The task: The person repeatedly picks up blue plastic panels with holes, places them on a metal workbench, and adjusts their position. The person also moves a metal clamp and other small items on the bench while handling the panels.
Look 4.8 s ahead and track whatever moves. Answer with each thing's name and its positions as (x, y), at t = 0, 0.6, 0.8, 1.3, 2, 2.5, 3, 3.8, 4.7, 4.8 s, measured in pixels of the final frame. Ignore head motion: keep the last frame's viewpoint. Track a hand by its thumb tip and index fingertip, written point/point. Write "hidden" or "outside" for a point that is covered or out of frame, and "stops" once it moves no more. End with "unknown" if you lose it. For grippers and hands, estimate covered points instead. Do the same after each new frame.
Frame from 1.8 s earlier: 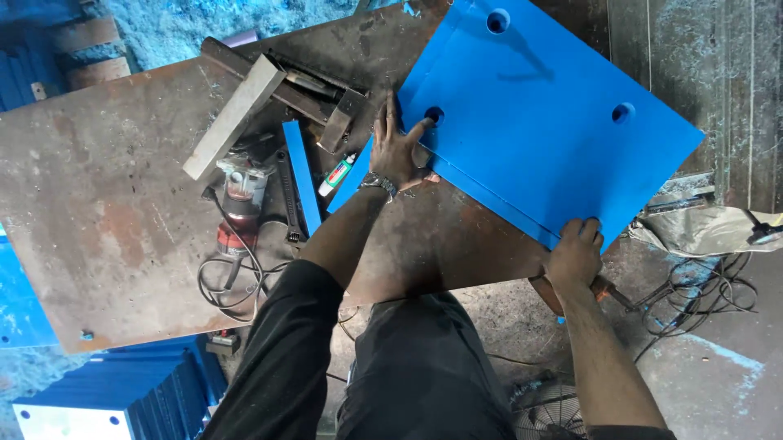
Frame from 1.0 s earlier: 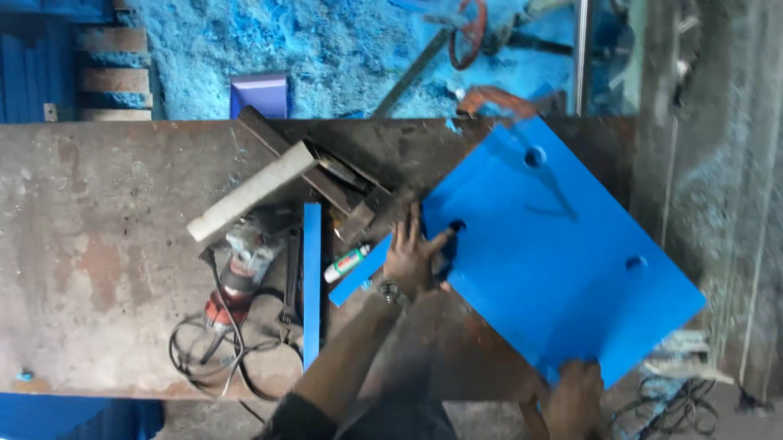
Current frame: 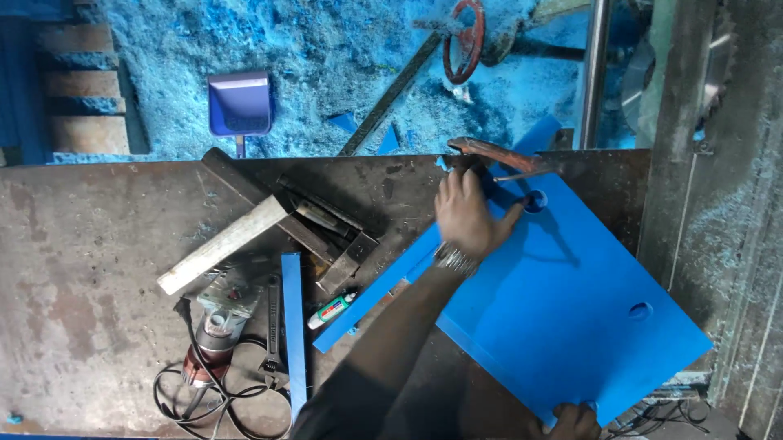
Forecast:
blue plastic panel with four holes: (569, 297) (577, 301) (576, 291) (573, 266) (527, 319) (524, 314) (525, 305) outside stops
left hand: (518, 204)/(475, 175) (477, 264)/(464, 225) (454, 344)/(452, 294) (439, 304)/(453, 262) (414, 363)/(422, 322) (414, 362)/(422, 322) (412, 357)/(423, 318) (544, 431)/(558, 413) outside outside
right hand: (535, 419)/(558, 413) (540, 430)/(570, 421) (554, 412)/(577, 412) (550, 382)/(592, 380) (548, 416)/(551, 419) (537, 400)/(539, 403) (526, 392)/(533, 395) outside outside outside

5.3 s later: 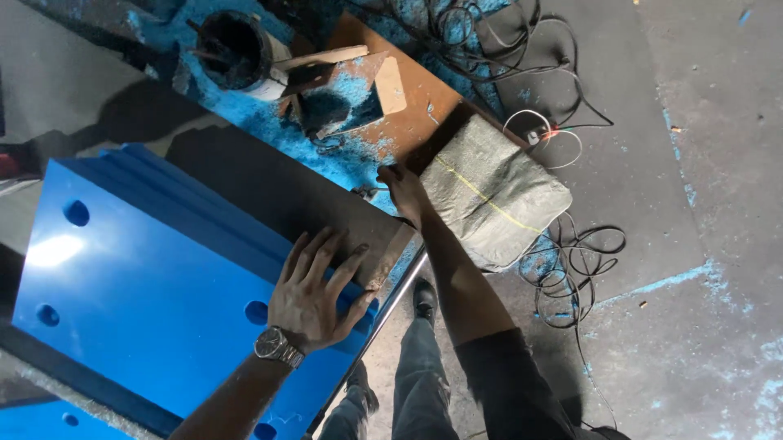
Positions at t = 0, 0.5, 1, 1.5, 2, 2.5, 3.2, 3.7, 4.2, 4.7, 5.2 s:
blue plastic panel with four holes: (49, 424) (49, 424) (49, 424) (49, 424) (49, 424) (49, 424) (59, 307) (61, 302) (49, 311) (23, 321) (18, 322)
left hand: (369, 291)/(367, 246) (375, 290)/(371, 244) (363, 280)/(352, 245) outside outside (76, 410)/(54, 392) (72, 361)/(26, 330) (83, 350)/(37, 323) (74, 359)/(34, 332) (56, 368)/(18, 341) (56, 365)/(21, 340)
right hand: (373, 167)/(378, 174) (386, 186)/(368, 168) (435, 186)/(434, 175) (392, 412)/(394, 392) outside (97, 423)/(105, 398) (138, 383)/(113, 350) (134, 370)/(108, 346) (152, 368)/(128, 340) (149, 365)/(122, 340) (147, 363)/(122, 339)

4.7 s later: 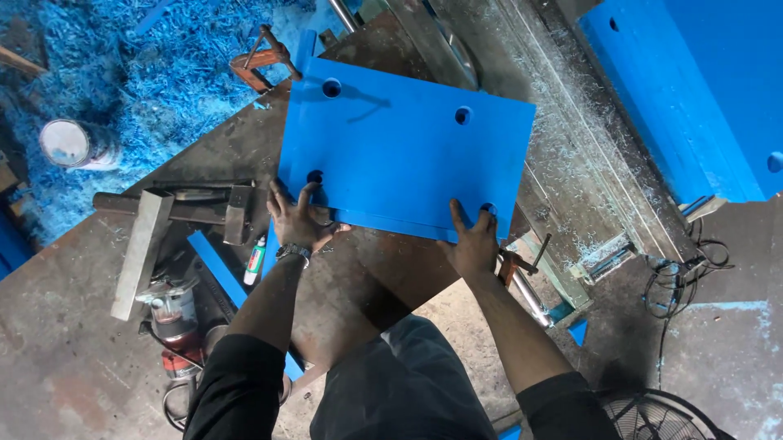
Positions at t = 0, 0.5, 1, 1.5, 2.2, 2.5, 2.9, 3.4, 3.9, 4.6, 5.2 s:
blue plastic panel with four holes: (404, 149) (406, 148) (410, 147) (413, 147) (411, 146) (410, 145) (403, 145) (403, 130) (391, 92) (274, 123) (274, 123)
triangular blue plastic offcut: hidden hidden hidden hidden hidden hidden hidden (522, 97) (369, 137) stops
rusty metal sliding workbench top: (220, 275) (220, 271) (223, 264) (225, 260) (222, 261) (222, 260) (215, 264) (219, 252) (210, 207) (203, 203) (203, 203)
left hand: (343, 228)/(316, 184) (338, 225)/(313, 185) (338, 224)/(312, 181) (337, 223)/(313, 179) (338, 220)/(312, 178) (339, 222)/(310, 178) (335, 221)/(304, 180) (331, 208)/(300, 166) (317, 173)/(289, 131) (461, 324)/(458, 298) (727, 340)/(712, 315)
right hand: (440, 242)/(453, 202) (439, 239)/(452, 201) (438, 238)/(453, 200) (437, 238)/(453, 201) (434, 238)/(449, 200) (432, 236)/(447, 199) (429, 234)/(443, 196) (427, 220)/(440, 181) (413, 189)/(427, 149) (493, 366)/(496, 353) (664, 384)/(659, 377)

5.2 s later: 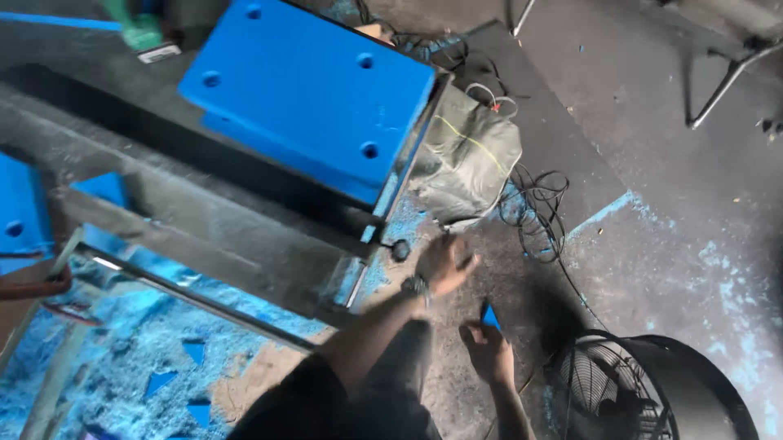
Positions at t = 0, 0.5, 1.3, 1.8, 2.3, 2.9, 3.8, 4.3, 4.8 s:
left hand: (477, 259)/(463, 242) (413, 59)/(408, 56) (410, 25)/(409, 23) (474, 200)/(468, 211) (516, 306)/(523, 306) (524, 301)/(526, 304) (516, 296)/(514, 299) (507, 261)/(496, 245) (549, 254)/(544, 213)
right hand: (464, 334)/(468, 329) (458, 107)/(459, 77) (447, 127)/(436, 104) unknown

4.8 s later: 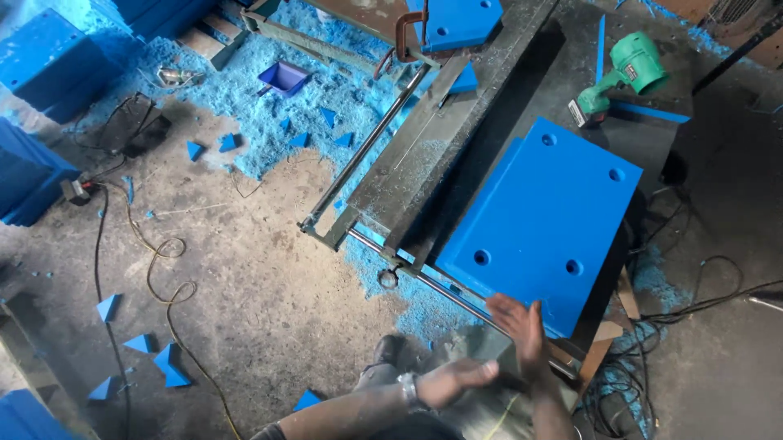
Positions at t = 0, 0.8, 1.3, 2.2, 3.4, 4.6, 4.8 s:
triangular blue plastic offcut: (465, 81) (465, 81) (465, 81) (465, 81) (475, 88) (462, 122) (451, 129)
left hand: (494, 363)/(518, 379) (442, 244)/(435, 219) (478, 179)/(474, 153) (503, 113)/(481, 96) (484, 102)/(474, 102) (454, 137)/(466, 123) (446, 133)/(450, 122)
right hand: (539, 307)/(497, 296) (502, 248)/(483, 238) (518, 201)/(531, 190) (506, 205)/(523, 186) (503, 203)/(520, 186) stops

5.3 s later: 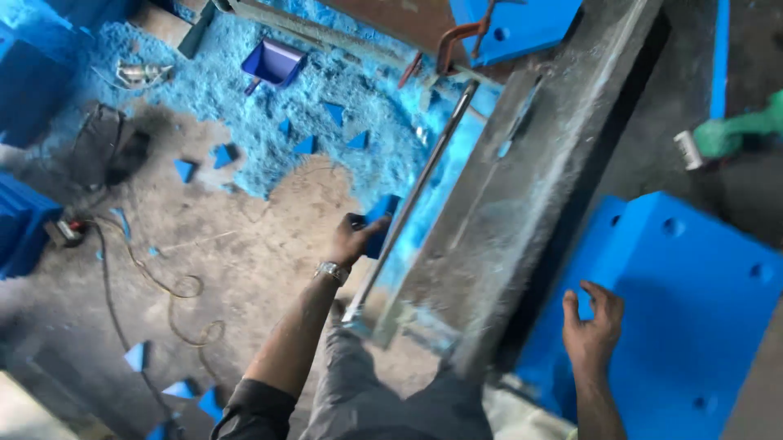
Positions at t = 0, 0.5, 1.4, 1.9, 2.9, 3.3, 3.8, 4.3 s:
blue plastic panel with four holes: (516, 24) (516, 24) (516, 24) (516, 24) (516, 24) (516, 24) (516, 24) (412, 204)
rusty metal sliding workbench top: (391, 22) (391, 22) outside outside (289, 29) (294, 72) (270, 102) (261, 86)
left hand: (386, 221)/(367, 222) (301, 224)/(300, 225) (364, 48)/(368, 62) (349, 64)/(354, 76) (290, 143)/(290, 159) (289, 169)/(287, 188) (257, 205)/(247, 224) (342, 147)/(325, 161)
right hand: (568, 296)/(583, 285) (410, 238)/(419, 233) (388, 150)/(392, 154) (375, 182)/(381, 193) (336, 291)/(339, 297) (385, 307)/(391, 308) (453, 290)/(458, 297) (459, 229)/(478, 267)

